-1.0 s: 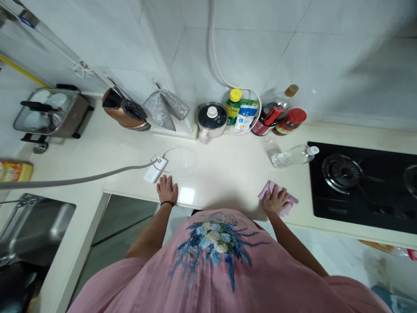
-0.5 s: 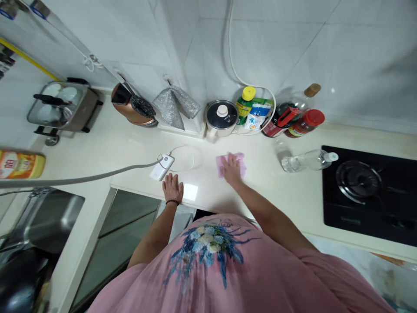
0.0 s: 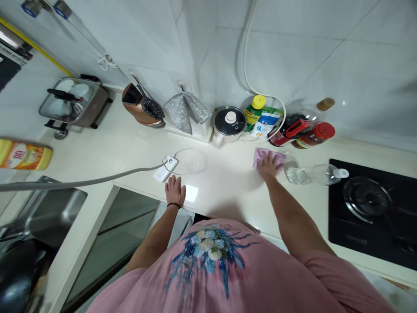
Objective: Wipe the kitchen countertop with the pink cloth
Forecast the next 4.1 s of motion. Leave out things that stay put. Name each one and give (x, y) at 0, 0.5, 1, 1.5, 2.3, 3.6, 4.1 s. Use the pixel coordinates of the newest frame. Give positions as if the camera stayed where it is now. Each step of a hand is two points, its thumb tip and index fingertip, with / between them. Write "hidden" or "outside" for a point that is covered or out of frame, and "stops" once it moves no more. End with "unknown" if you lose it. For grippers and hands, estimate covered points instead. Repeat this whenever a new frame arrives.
pink cloth: (269, 159) (230, 154) (255, 156) (263, 168) (287, 197) (197, 163) (255, 183)
right hand: (263, 158)/(268, 151) (221, 156)/(225, 147) (247, 159)/(249, 151) (253, 169)/(258, 161) (276, 196)/(284, 188) (190, 170)/(191, 159) (245, 184)/(252, 175)

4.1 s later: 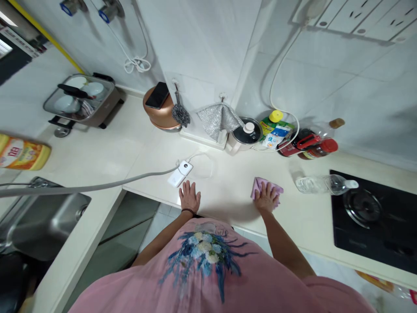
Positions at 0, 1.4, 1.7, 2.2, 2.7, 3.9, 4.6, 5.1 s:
pink cloth: (267, 190) (291, 214) (264, 207) (219, 201) (291, 225) (209, 196) (275, 223) (281, 182)
right hand: (257, 191)/(263, 182) (281, 211)/(288, 205) (255, 205)/(262, 197) (212, 211)/(210, 199) (281, 222)/(289, 216) (201, 206)/(198, 194) (266, 223)/(270, 213) (273, 182)/(280, 173)

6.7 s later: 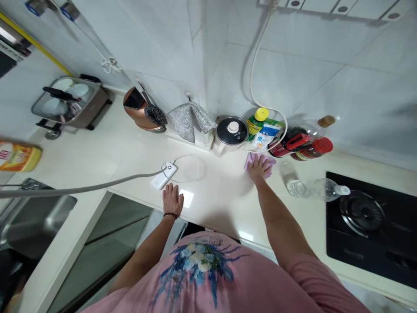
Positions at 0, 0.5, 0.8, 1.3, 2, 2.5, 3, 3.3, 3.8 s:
pink cloth: (259, 163) (236, 170) (271, 180) (237, 187) (297, 219) (259, 215) (314, 240) (295, 240) (242, 219)
right hand: (250, 164)/(256, 158) (230, 175)/(232, 167) (262, 180)/(268, 172) (229, 191)/(233, 180) (278, 213)/(282, 204) (249, 218)/(252, 207) (303, 237)/(308, 228) (282, 236)/(293, 228) (235, 228)/(235, 215)

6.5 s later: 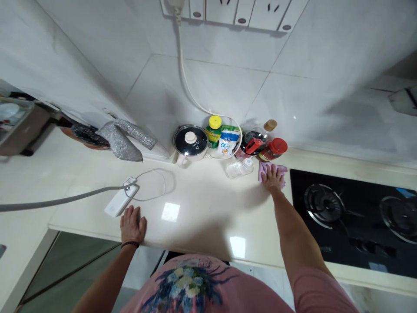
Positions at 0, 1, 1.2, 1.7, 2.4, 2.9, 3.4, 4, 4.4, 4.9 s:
pink cloth: (272, 174) (284, 232) (276, 247) (267, 204) (253, 202) (237, 231) (232, 193) (215, 231) (210, 207) (202, 199)
right hand: (263, 173)/(268, 166) (273, 232)/(282, 222) (265, 246)/(274, 234) (257, 204)/(264, 195) (243, 204)/(248, 193) (227, 234)/(231, 221) (223, 197)/(227, 186) (207, 240)/(206, 225) (202, 216)/(202, 203) (194, 208)/(194, 195)

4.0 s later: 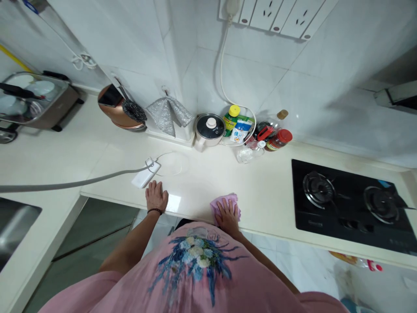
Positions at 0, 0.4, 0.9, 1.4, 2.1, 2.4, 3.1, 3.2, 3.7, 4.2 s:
pink cloth: (225, 207) (222, 187) (215, 180) (206, 190) (186, 195) (189, 198) (172, 178) (174, 185) (222, 202) (247, 192)
right hand: (218, 214)/(217, 202) (215, 194)/(214, 183) (208, 187)/(208, 176) (200, 202)/(196, 191) (181, 207)/(175, 196) (185, 209)/(177, 201) (163, 191)/(159, 181) (164, 199)/(160, 189) (215, 210)/(214, 198) (238, 190)/(245, 185)

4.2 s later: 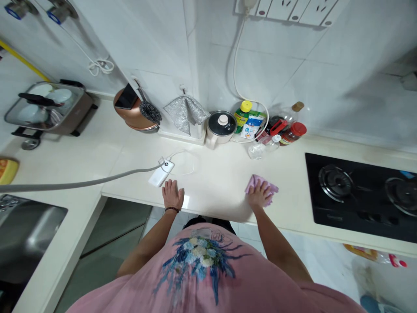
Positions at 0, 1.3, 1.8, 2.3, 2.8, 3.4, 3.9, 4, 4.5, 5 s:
pink cloth: (261, 188) (269, 204) (216, 194) (217, 195) (217, 195) (217, 195) (217, 195) (217, 195) (215, 195) (250, 157)
clear plastic spray bottle: (263, 147) (263, 147) (263, 147) (265, 148) (256, 157) (259, 168) (277, 158) (278, 155) (279, 149) (279, 149)
right hand: (252, 187)/(258, 181) (260, 202)/(267, 195) (209, 202)/(211, 187) (254, 151)/(276, 150) (254, 164)/(261, 152) (260, 173)/(264, 162) (269, 162)/(284, 156) (270, 156)/(285, 153) (219, 193)/(218, 184) (242, 156)/(248, 149)

